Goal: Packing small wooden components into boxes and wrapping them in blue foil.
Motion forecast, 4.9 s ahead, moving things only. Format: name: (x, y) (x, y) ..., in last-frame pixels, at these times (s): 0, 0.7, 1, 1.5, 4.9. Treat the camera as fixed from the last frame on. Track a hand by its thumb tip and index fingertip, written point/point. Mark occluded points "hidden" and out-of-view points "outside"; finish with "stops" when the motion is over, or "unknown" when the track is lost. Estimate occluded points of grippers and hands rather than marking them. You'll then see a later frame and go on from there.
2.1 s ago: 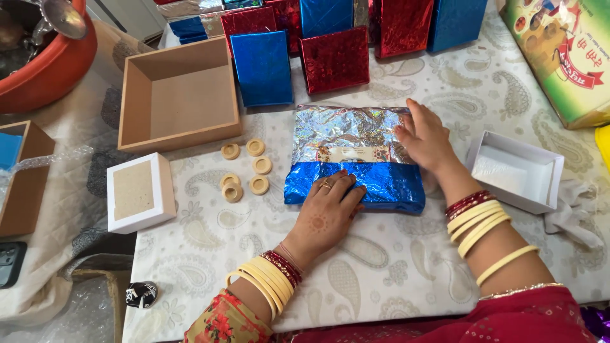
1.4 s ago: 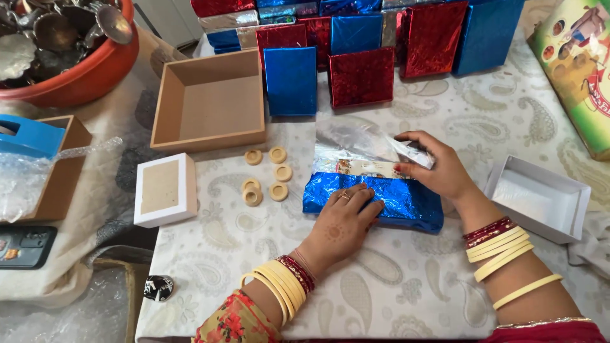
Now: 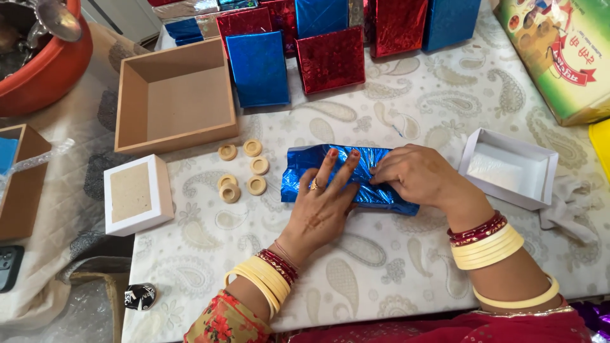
box wrapped in blue foil: (351, 177) (352, 173) (352, 174) (351, 175) (349, 163)
left hand: (353, 201)/(356, 190) (356, 206)/(353, 184) (356, 205)/(353, 181) (349, 200)/(343, 178) (355, 201)/(350, 185)
right hand: (389, 181)/(375, 179) (377, 177)/(373, 174) (387, 184)/(376, 186) (374, 214)/(371, 185) unknown

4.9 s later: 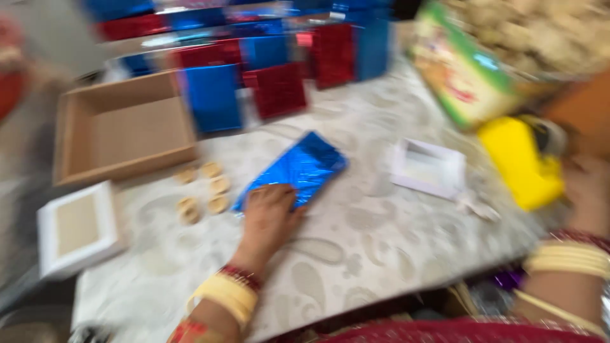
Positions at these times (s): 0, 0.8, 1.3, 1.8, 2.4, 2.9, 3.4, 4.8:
box wrapped in blue foil: (294, 175) (294, 176) (293, 175) (282, 177) (282, 178) (286, 172) (282, 171) (303, 184)
left hand: (304, 209)/(297, 195) (297, 209)/(289, 193) (297, 209)/(288, 193) (299, 210)/(291, 196) (307, 207)/(294, 199) (303, 206)/(293, 191) (304, 205)/(299, 178) (274, 186)/(254, 170)

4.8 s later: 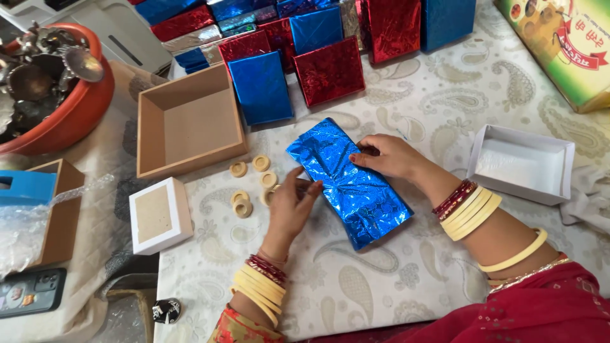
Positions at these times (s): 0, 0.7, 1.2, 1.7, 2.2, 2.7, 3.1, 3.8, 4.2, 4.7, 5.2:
box wrapped in blue foil: (349, 183) (329, 200) (332, 202) (330, 207) (341, 202) (344, 203) (344, 206) (342, 209) (339, 207) (338, 204) (332, 204)
left hand: (317, 185)/(299, 166) (309, 191)/(296, 162) (317, 200)/(301, 176) (315, 204)/(298, 178) (288, 201)/(285, 179) (309, 196)/(310, 179) (324, 210)/(316, 182) (323, 207)/(316, 188) (328, 209)/(318, 192) (330, 215)/(311, 189) (327, 210)/(292, 173)
right hand: (353, 159)/(358, 152) (344, 178)/(330, 161) (348, 191)/(335, 161) (351, 180)/(329, 162) (341, 187)/(330, 175) (339, 186)/(331, 180) (344, 191)/(334, 185) (348, 208)/(336, 177) (351, 194)/(344, 179) (361, 186)/(342, 168) (345, 196)/(325, 152)

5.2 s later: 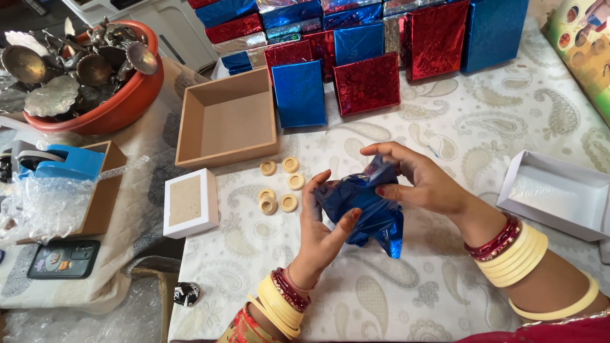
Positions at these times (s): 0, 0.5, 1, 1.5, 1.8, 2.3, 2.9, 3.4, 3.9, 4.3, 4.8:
left hand: (357, 212)/(327, 173) (350, 207)/(327, 179) (352, 213)/(333, 183) (352, 205)/(330, 176) (354, 183)/(337, 153) (359, 167)/(349, 148) (371, 191)/(355, 141) (368, 179)/(352, 139) (364, 178)/(353, 140) (374, 178)/(362, 156) (370, 185)/(351, 152)
right hand: (377, 200)/(361, 156) (415, 160)/(393, 140) (379, 212)/(360, 186) (385, 203)/(361, 183) (387, 182)/(362, 169) (396, 192)/(399, 180) (394, 189)/(402, 180) (404, 178)/(391, 148) (375, 188)/(369, 175) (373, 193)/(369, 184) (374, 191)/(376, 187)

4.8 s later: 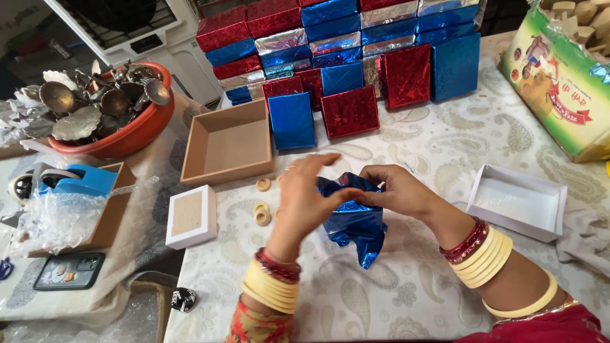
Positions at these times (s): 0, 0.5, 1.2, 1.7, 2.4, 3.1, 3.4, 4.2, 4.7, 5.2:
box wrapped in blue foil: (353, 212) (353, 209) (355, 210) (348, 214) (342, 217) (338, 216) (341, 215) (351, 210) (366, 220) (364, 219)
left hand: (353, 186)/(336, 158) (300, 164)/(304, 158) (346, 196)/(340, 176) (341, 190)/(333, 182) (328, 198)/(326, 194) (335, 199)/(327, 172) (335, 207)/(332, 171) (350, 208)/(347, 180) (357, 223)/(358, 192) (355, 221)/(353, 189)
right hand: (358, 199)/(360, 195) (360, 197)/(363, 193) (359, 196)/(357, 189) (362, 210)/(357, 184) (365, 196)/(360, 185) (361, 199)/(357, 195) (353, 207)/(348, 173) outside outside outside

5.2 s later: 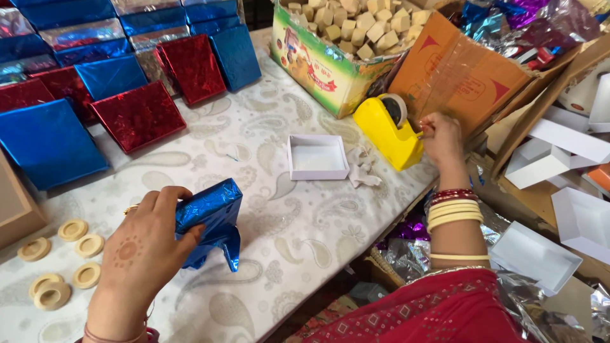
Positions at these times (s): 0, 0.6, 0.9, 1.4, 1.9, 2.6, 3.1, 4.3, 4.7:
box wrapped in blue foil: (210, 221) (217, 212) (215, 217) (214, 219) (212, 224) (208, 165) (215, 195) (227, 195) (231, 190)
left hand: (200, 228)/(184, 196) (208, 223)/(189, 195) (209, 220)/(186, 196) (209, 223)/(181, 202) (205, 226)/(173, 198) (172, 185)/(154, 174) (208, 205)/(190, 180) (220, 213)/(201, 173) (240, 205)/(226, 181)
right hand: (424, 125)/(425, 122) (425, 152)/(429, 144) (390, 152)/(399, 134) (221, 208)/(221, 161) (229, 219)/(211, 189) (259, 160)/(243, 137) (235, 189)/(226, 164) (265, 174)/(240, 158) (257, 192)/(223, 172)

